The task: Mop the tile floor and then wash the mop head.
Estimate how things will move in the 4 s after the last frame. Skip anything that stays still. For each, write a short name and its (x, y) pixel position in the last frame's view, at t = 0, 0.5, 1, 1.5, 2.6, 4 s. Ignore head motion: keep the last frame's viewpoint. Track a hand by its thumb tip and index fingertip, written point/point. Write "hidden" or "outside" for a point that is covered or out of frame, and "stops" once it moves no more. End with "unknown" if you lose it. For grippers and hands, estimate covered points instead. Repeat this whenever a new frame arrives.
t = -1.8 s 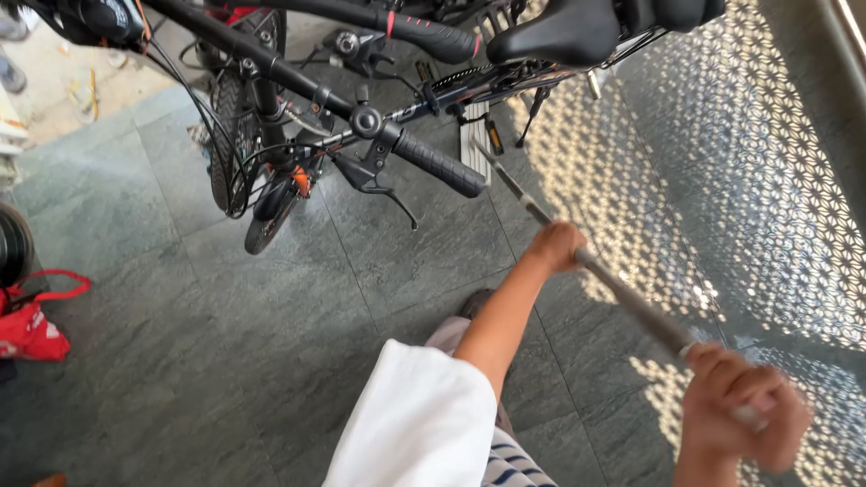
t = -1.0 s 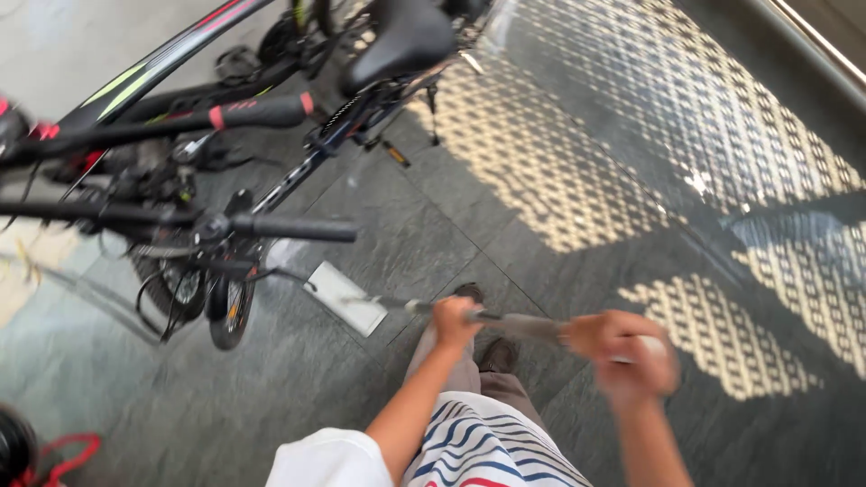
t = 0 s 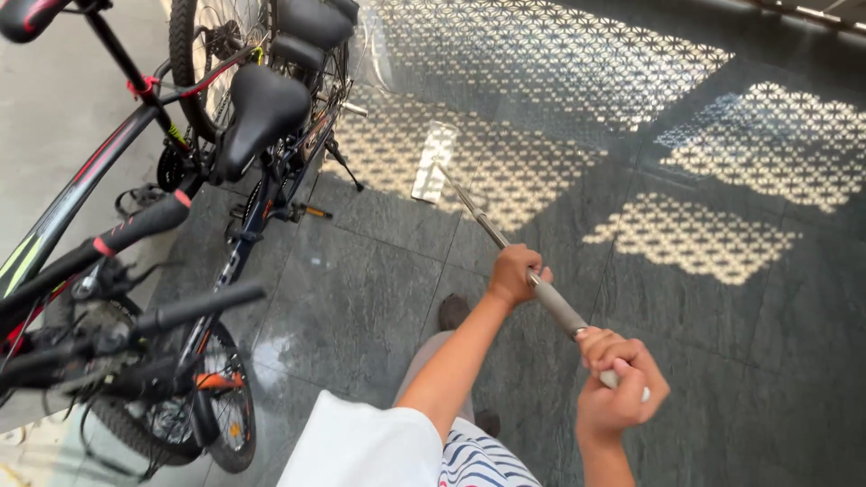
flat mop with metal handle: (434, 164) (434, 350) (423, 136) (497, 119) (592, 85) (740, 139)
left hand: (548, 272)/(531, 274) (507, 425)/(491, 434) (463, 248)/(447, 252) (532, 265)/(524, 256) (562, 264)/(564, 208) (623, 332)/(631, 288)
right hand: (618, 366)/(607, 367) outside (455, 357)/(461, 350) (556, 331)/(555, 330) (580, 281)/(580, 281) (721, 327)/(718, 333)

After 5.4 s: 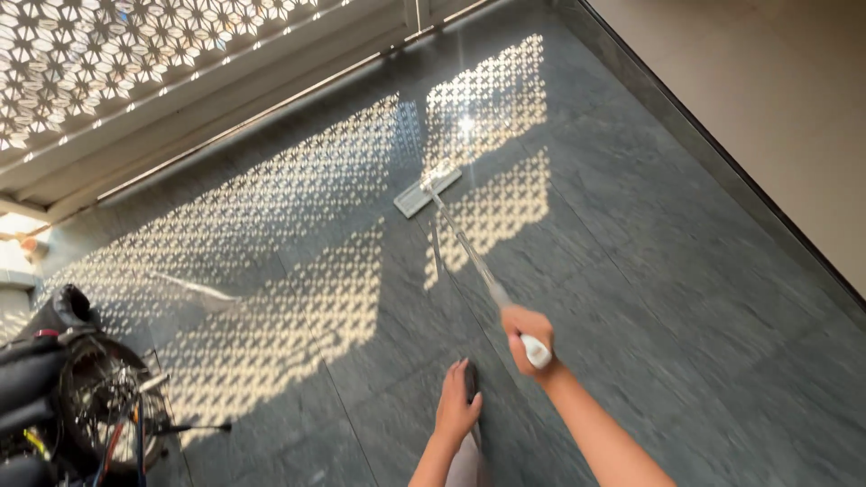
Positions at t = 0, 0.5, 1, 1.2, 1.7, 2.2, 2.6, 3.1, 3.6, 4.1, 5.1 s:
flat mop with metal handle: (428, 191) (454, 95) (557, 265) (545, 216) (532, 72) (585, 307) (582, 436) (448, 261) (526, 388) outside outside
left hand: (479, 393)/(464, 356) (442, 357)/(436, 332) (573, 413)/(576, 370) (563, 391)/(551, 343) (434, 353)/(425, 329) (608, 450)/(621, 394) outside (481, 384)/(475, 376) outside outside outside
right hand: (509, 335)/(518, 337) (497, 202)/(502, 209) outside (612, 447)/(620, 455) (545, 151)/(548, 158) outside outside outside outside outside outside

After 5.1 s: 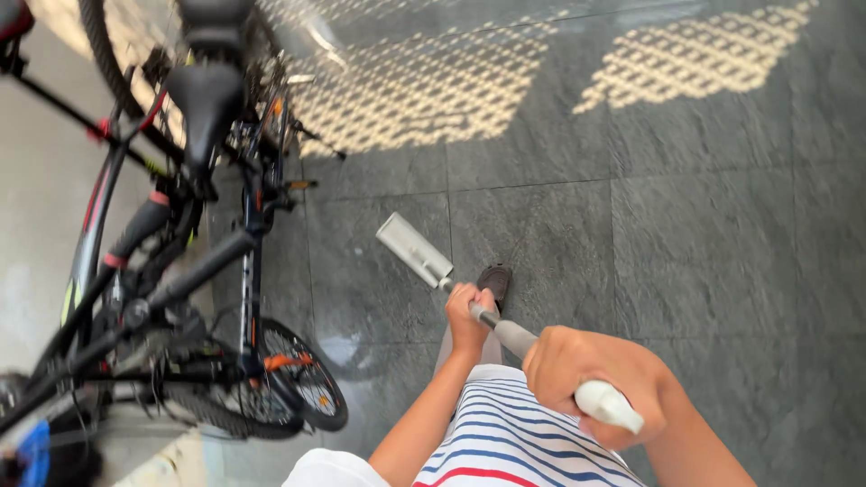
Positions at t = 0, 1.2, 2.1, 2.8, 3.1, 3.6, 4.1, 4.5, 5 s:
flat mop with metal handle: (414, 250) (486, 320) (405, 456) (391, 463) (549, 367) (685, 478) outside outside (464, 466)
left hand: (486, 292)/(474, 305) (633, 312)/(625, 315) (539, 423)/(528, 428) (508, 427)/(499, 432) (645, 444)/(644, 433) outside (573, 465)/(564, 468) (449, 481)/outside (605, 486)/(596, 483)
right hand: (605, 426)/(596, 400) outside outside outside outside outside outside outside outside

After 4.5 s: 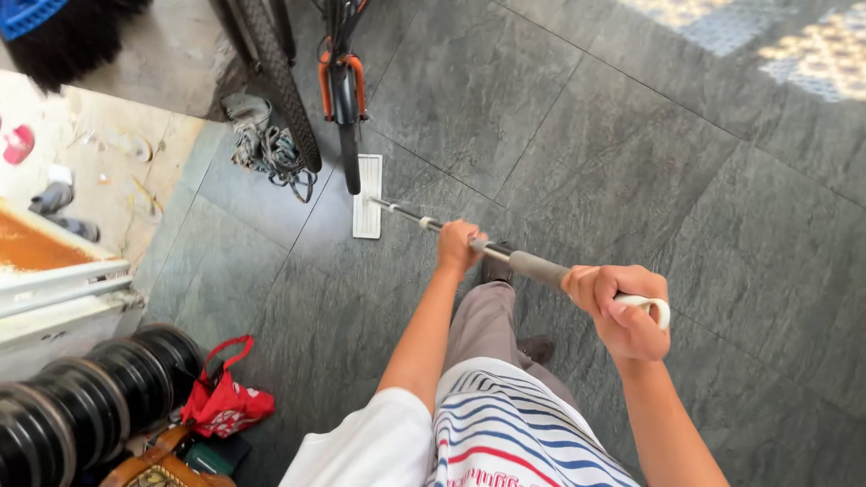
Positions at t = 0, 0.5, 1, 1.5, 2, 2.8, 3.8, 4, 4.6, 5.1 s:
flat mop with metal handle: (368, 196) (567, 173) (722, 365) (564, 305) (433, 373) (603, 443) outside (51, 411) outside outside
left hand: (482, 236)/(471, 244) (637, 311)/(627, 307) outside (643, 424)/(638, 414) (543, 387)/(542, 353) outside (186, 385)/(199, 369) (143, 345)/(154, 341) (71, 248)/(83, 245) outside
right hand: (614, 317)/(617, 315) outside outside outside outside outside outside (80, 463)/(104, 427) (41, 250)/(53, 226) outside

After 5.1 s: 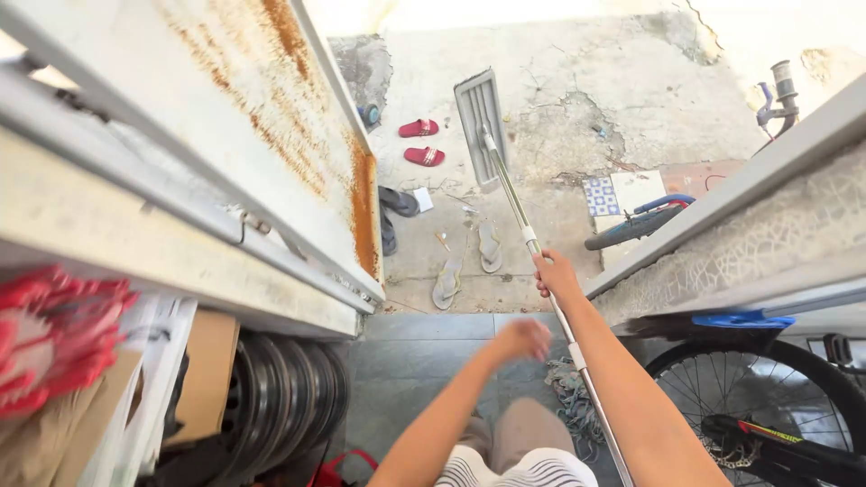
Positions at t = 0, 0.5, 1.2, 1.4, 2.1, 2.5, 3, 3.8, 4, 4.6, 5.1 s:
flat mop with metal handle: (482, 130) (544, 54) outside outside outside outside outside outside outside outside outside
left hand: (548, 340)/(551, 339) (564, 154)/(563, 166) (599, 23)/(578, 13) outside outside outside outside outside outside outside outside
right hand: (533, 258)/(534, 256) (576, 177)/(568, 186) (629, 60)/(633, 67) (658, 33)/(661, 43) outside outside outside outside outside outside outside

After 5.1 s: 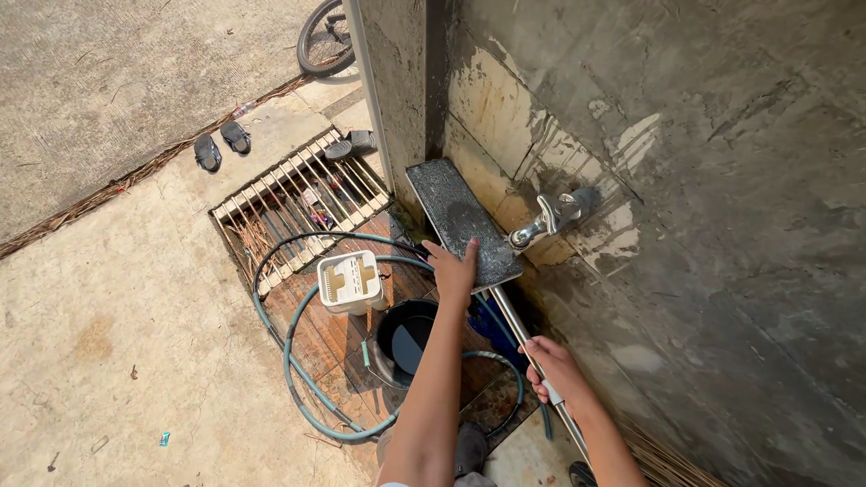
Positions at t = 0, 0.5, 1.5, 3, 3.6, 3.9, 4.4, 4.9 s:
flat mop with metal handle: (463, 225) (457, 231) (486, 300) (516, 294) (517, 299) (511, 303) (493, 314) (450, 225)
left hand: (475, 239)/(423, 241) (506, 280)/(484, 248) (482, 253)/(463, 230) (514, 265)/(471, 246) (509, 270)/(473, 246) (527, 301)/(509, 266) (477, 257)/(466, 230) (500, 281)/(502, 255)
right hand: (530, 340)/(522, 353) (497, 291)/(501, 321) (527, 357)/(534, 391) (553, 366)/(552, 400) (553, 374)/(554, 408) (548, 374)/(549, 408) (541, 386)/(546, 422) (495, 280)/(497, 300)

